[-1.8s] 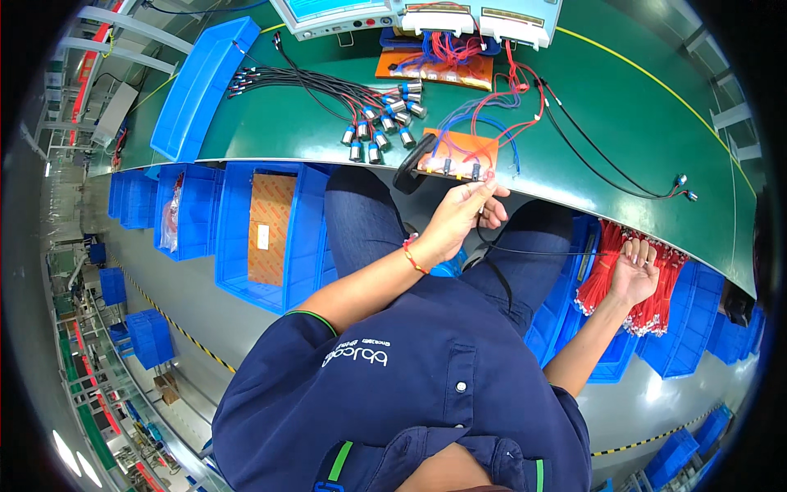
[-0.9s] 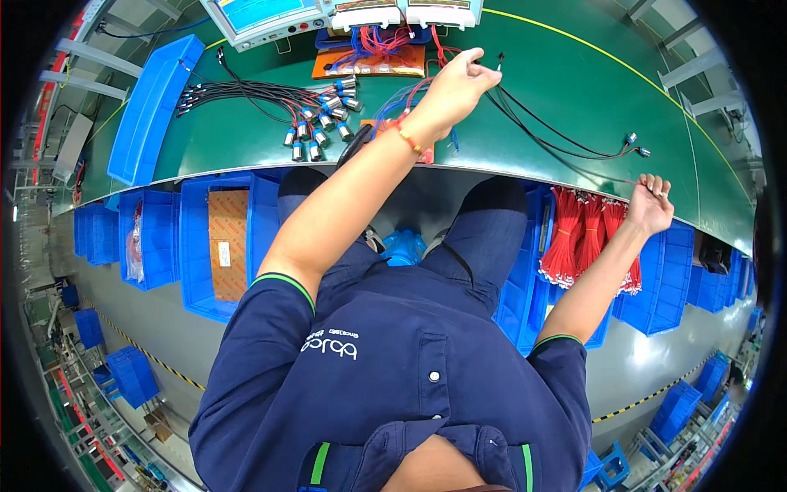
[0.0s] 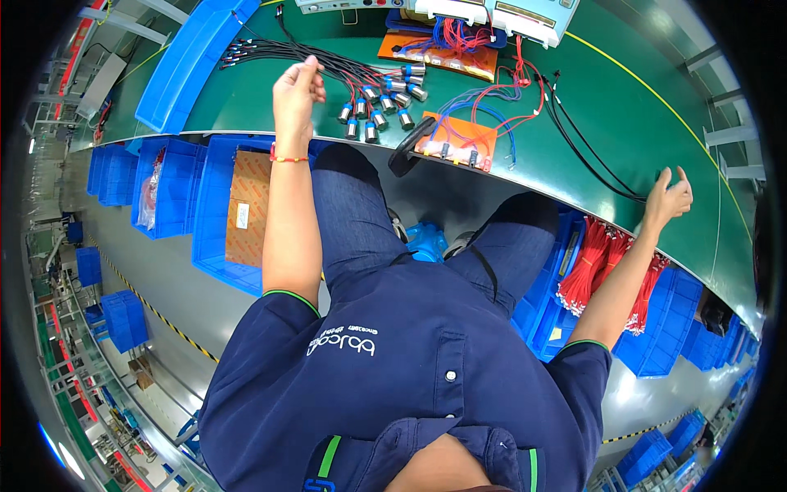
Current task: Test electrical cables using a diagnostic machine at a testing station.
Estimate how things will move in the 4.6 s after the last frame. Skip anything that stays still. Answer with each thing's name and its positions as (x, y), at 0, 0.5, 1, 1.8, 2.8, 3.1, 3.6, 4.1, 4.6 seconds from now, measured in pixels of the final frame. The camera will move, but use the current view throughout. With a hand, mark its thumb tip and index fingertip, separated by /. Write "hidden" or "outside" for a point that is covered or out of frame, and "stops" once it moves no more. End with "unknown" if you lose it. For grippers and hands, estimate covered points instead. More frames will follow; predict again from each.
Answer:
black cable with metal push-button switch: (301, 57) (402, 124) (504, 217) (501, 280) (519, 252) (522, 274) (589, 188) (579, 167) (568, 166)
left hand: (316, 59)/(324, 71) (388, 110)/(414, 120) (412, 128)/(436, 130) (477, 181)/(487, 198) (484, 171)/(498, 185) (487, 191)/(495, 211) (538, 83)/(529, 58) (344, 74)/(342, 68) (380, 66)/(386, 58)
right hand: (670, 169)/(678, 168) (474, 214)/(467, 183) (647, 267)/(636, 270) (629, 277)/(625, 275) (633, 273)/(629, 277) (641, 278)/(637, 280) (686, 258)/(686, 252) (678, 203)/(677, 193) (613, 162)/(625, 142)

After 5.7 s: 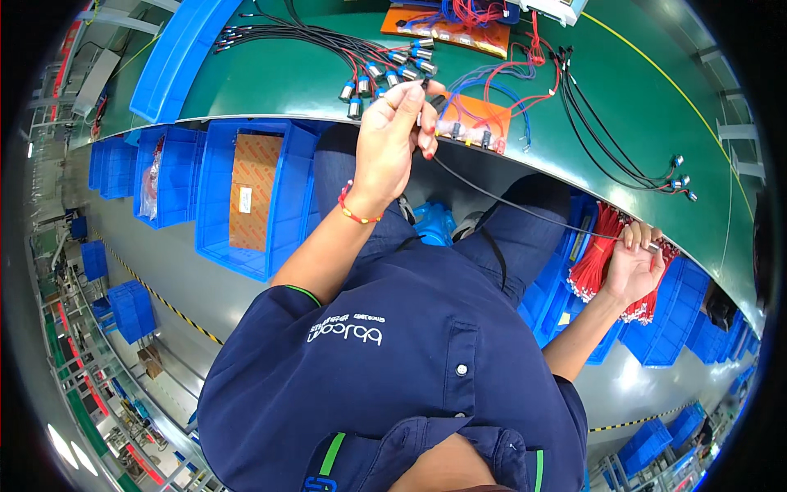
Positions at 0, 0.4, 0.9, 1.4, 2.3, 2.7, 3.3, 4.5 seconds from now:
black cable with metal push-button switch: (510, 204) (512, 260) (524, 255) (529, 235) (609, 196) (606, 129) (599, 117) (599, 117)
black cable with metal push-button switch: hidden hidden hidden hidden hidden hidden (302, 44) (509, 204)
left hand: (414, 87)/(439, 90) (473, 161)/(484, 176) (486, 161)/(498, 167) (486, 150)/(502, 159) (588, 107)/(583, 101) (532, 103)/(531, 75) (337, 40)/(329, 56) (423, 69)/(451, 76)
right hand: (662, 247)/(654, 250) (652, 261)/(647, 263) (648, 267)/(644, 263) (646, 263)/(642, 264) (693, 278)/(693, 269) (694, 216)/(693, 210) (691, 168)/(689, 160) (653, 232)/(644, 223)

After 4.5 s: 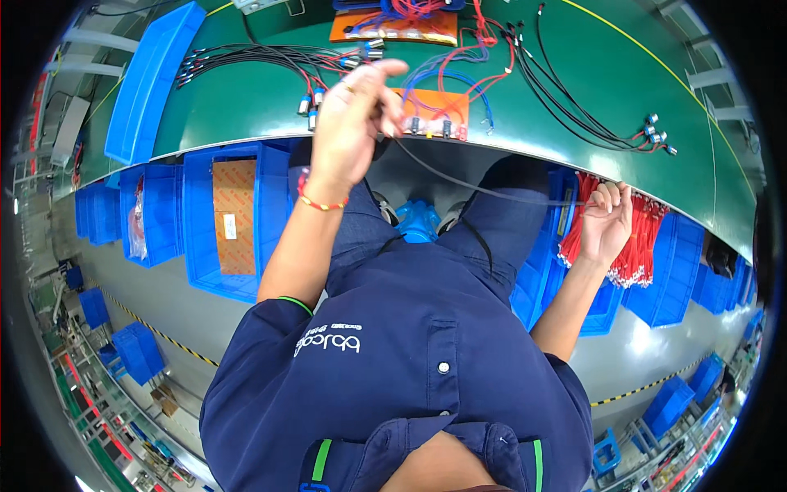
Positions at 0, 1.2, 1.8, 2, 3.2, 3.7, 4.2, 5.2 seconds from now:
black cable with metal push-button switch: (480, 189) (506, 228) (516, 223) (514, 219) (514, 212) (518, 217) (574, 134) (561, 109)
left hand: (369, 71)/(400, 72) (455, 150)/(470, 154) (454, 154)/(468, 158) (454, 155)/(463, 155) (466, 147)/(473, 151) (458, 143)/(472, 159) (562, 56)/(542, 24) (267, 48)/(273, 53)
right hand: (636, 192)/(625, 185) (633, 227)/(627, 219) (639, 237)/(636, 231) (637, 235)/(633, 226) (638, 227)/(634, 230) (640, 223)/(636, 225) (680, 220)/(679, 212) (660, 123)/(661, 120)

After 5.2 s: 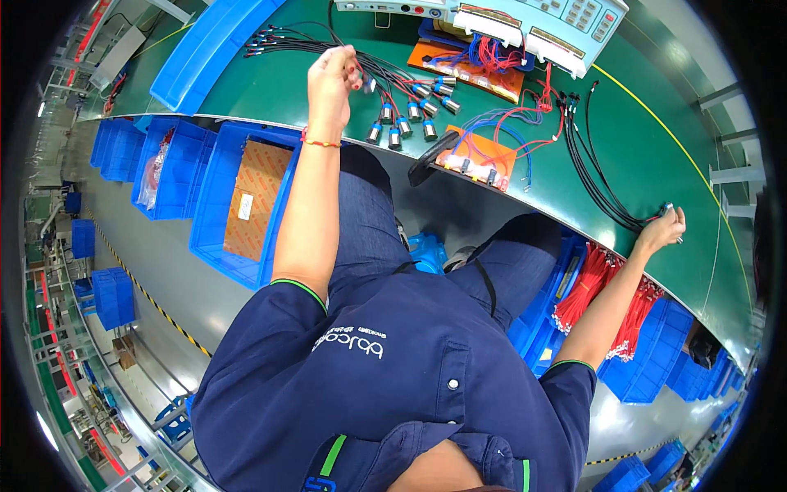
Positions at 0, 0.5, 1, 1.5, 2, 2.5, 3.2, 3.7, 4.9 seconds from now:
black cable with metal push-button switch: (338, 47) (424, 117) (528, 218) (508, 290) (523, 265) (530, 256) (540, 295) (602, 209) hidden
left hand: (351, 50)/(354, 56) (474, 153)/(488, 163) (447, 131)/(467, 131) (487, 196)/(498, 209) (498, 200)/(502, 205) (496, 191)/(504, 204) (514, 217)/(515, 236) (575, 156)/(574, 126) (422, 74)/(429, 85)
right hand: (673, 213)/(675, 209) (506, 216)/(511, 184) (635, 288)/(628, 278) (627, 300)/(623, 297) (623, 295)/(620, 292) (627, 292)/(622, 292) (648, 316)/(647, 310) (677, 277)/(678, 269) (518, 171)/(541, 130)

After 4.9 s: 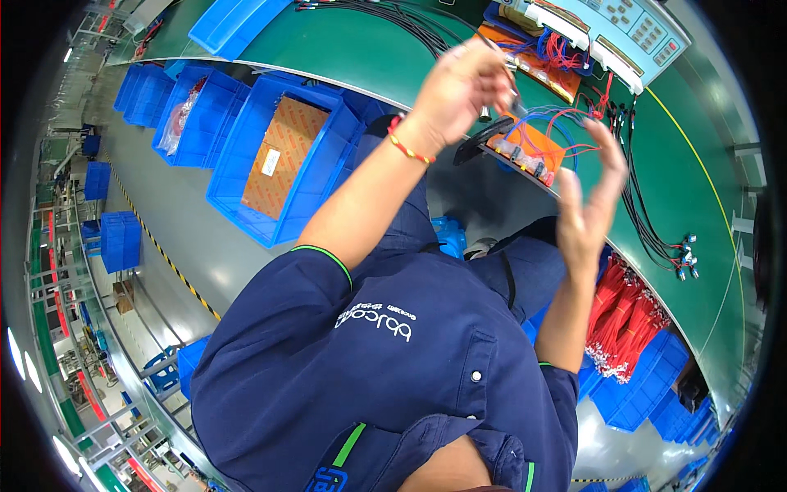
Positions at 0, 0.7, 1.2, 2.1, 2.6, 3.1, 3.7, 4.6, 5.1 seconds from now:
black cable with metal push-button switch: (449, 27) (561, 179) (549, 267) (543, 286) (548, 274) (565, 298) (621, 210) hidden hidden
black cable with metal push-button switch: hidden hidden hidden hidden hidden hidden hidden (414, 8) (505, 65)
left hand: (492, 53)/(497, 66) (489, 80)/(506, 84) (530, 171)/(538, 197) (535, 184)/(547, 200) (543, 179)/(546, 204) (550, 212)/(546, 233) (587, 134)/(592, 119) (443, 14)/(441, 22) (512, 73)/(525, 86)
right hand: (571, 168)/(598, 134) (662, 302)/(654, 296) (649, 323)/(645, 320) (642, 326)/(641, 324) (645, 317)/(642, 317) (658, 339)/(657, 336) (681, 317)/(684, 308) (698, 240)/(702, 233) (543, 174)/(555, 145)

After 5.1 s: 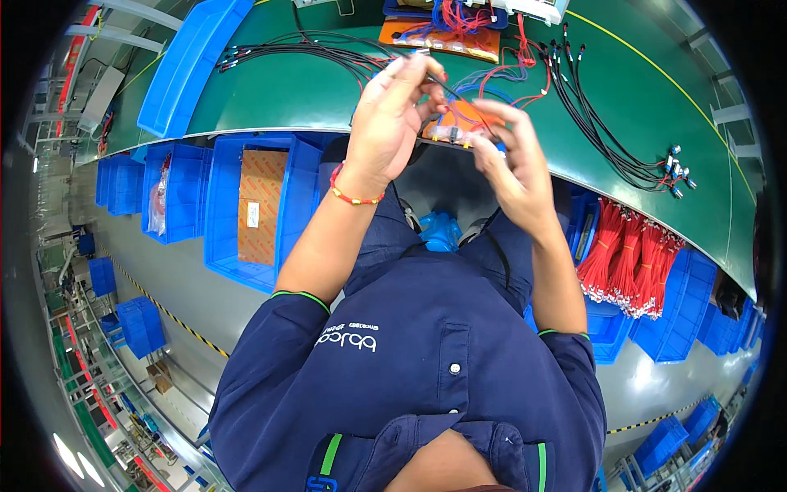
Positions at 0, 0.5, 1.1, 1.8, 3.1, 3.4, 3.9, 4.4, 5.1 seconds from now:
black cable with metal push-button switch: (400, 57) (512, 137) (523, 257) (537, 236) (582, 274) (606, 165) (599, 131) (599, 126) (602, 124)
left hand: (409, 61)/(429, 68) (370, 65)/(387, 59) (486, 173)/(496, 181) (494, 162)/(504, 167) (536, 169)/(543, 183) (595, 86)/(575, 32) (380, 79)/(382, 72) (359, 62)/(360, 53) (355, 36)/(353, 25)
right hand: (480, 146)/(484, 112) (665, 242)/(657, 229) (653, 245)/(649, 245) (650, 243)/(647, 238) (692, 295)/(693, 288) (708, 255)/(711, 245) (690, 198)/(689, 186) (688, 175)/(685, 163) (529, 118)/(541, 82)

